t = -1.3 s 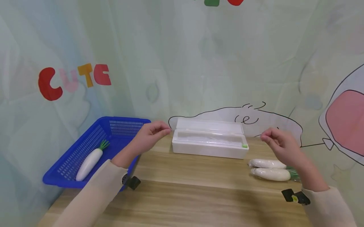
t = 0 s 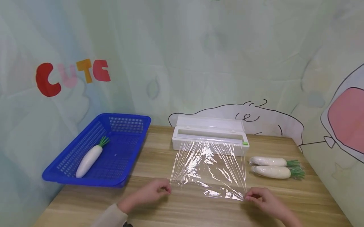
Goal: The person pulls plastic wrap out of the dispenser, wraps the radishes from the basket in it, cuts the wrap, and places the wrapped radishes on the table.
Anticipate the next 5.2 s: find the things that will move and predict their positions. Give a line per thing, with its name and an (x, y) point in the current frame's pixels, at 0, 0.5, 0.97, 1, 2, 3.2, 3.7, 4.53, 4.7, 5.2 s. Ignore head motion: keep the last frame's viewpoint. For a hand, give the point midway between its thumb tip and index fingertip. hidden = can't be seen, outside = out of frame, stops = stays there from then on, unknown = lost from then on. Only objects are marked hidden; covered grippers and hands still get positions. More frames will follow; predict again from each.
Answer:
white radish with green leaves: (90, 159) (90, 159) (90, 159) (90, 159) (90, 159) (96, 159) (96, 156) (121, 120) (137, 122) (193, 154)
left hand: (164, 192) (165, 198) (163, 187) (162, 182) (90, 133) (90, 156) (88, 153) (111, 123) (127, 126) (177, 157)

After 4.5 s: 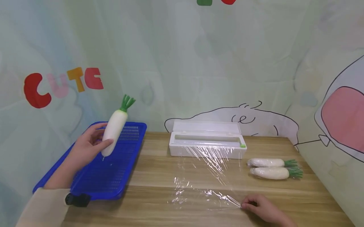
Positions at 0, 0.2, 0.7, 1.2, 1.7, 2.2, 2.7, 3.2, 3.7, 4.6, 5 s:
white radish with green leaves: (116, 128) (133, 130) (191, 159) (213, 184) (215, 191) (215, 191) (212, 188) stops
sheet of clear plastic wrap: (207, 178) (207, 178) (207, 179) (208, 172) (208, 174) (209, 174) (209, 174) (209, 174) (209, 174) (208, 171) (209, 171)
left hand: (106, 132) (123, 134) (175, 163) (198, 183) (201, 189) (201, 188) (193, 187) (173, 199) (167, 204) (168, 185) (170, 186)
right hand: (235, 205) (235, 205) (235, 206) (235, 205) (235, 205) (236, 205) (236, 205) (236, 205) (236, 203) (232, 184) (232, 185)

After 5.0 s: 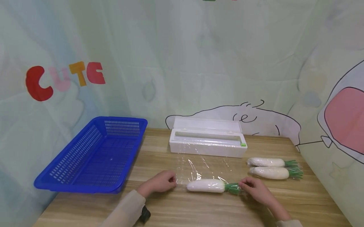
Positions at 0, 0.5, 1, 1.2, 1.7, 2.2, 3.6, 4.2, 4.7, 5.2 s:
white radish with green leaves: (210, 186) (210, 186) (210, 186) (210, 186) (210, 182) (209, 176) (210, 166) stops
sheet of clear plastic wrap: (208, 168) (208, 169) (208, 168) (208, 168) (209, 166) (208, 164) (208, 160) (208, 159) (209, 159) (206, 161)
left hand: (169, 183) (168, 173) (195, 188) (196, 190) (197, 181) (198, 175) (195, 165) (195, 162) (197, 159) (217, 143)
right hand: (231, 183) (238, 178) (213, 186) (208, 189) (207, 180) (206, 174) (207, 165) (206, 161) (208, 161) (227, 142)

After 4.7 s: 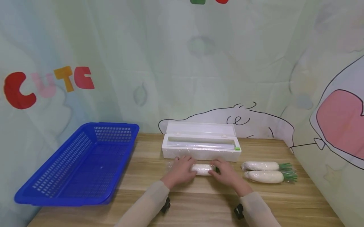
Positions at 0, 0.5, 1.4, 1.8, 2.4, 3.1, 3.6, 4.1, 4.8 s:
small green slide cutter: (237, 149) (237, 149) (238, 149) hidden hidden (168, 145) (165, 146) hidden hidden
left hand: (191, 165) (211, 147) (230, 149) (229, 149) (204, 148) (164, 146) (160, 145) (168, 144) (167, 147)
right hand: (202, 166) (221, 146) (228, 148) (228, 149) (228, 149) (227, 149) (227, 149) (225, 150) (225, 155)

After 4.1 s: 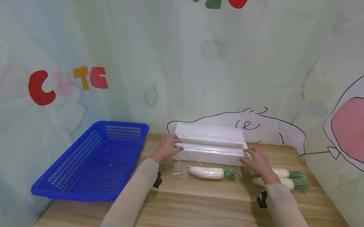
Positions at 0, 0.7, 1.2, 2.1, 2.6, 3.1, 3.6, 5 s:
left hand: (176, 145) (175, 148) (175, 150) (172, 168) (172, 175) (173, 174) (172, 169) (180, 170)
right hand: (234, 153) (234, 159) (235, 161) (236, 175) (234, 180) (232, 179) (237, 173) (228, 179)

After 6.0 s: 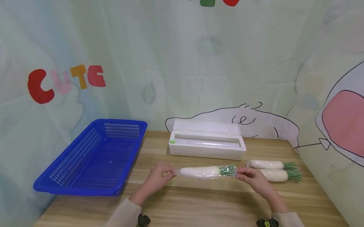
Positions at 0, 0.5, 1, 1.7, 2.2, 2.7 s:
white radish with green leaves: (205, 172) (203, 190) (208, 201) (202, 178) stops
sheet of clear plastic wrap: (206, 172) (204, 190) (209, 201) (203, 178) stops
left hand: (171, 173) (169, 187) (175, 198) (172, 175) (171, 172) (173, 172)
right hand: (228, 174) (227, 188) (231, 198) (222, 176) (219, 176) (219, 176)

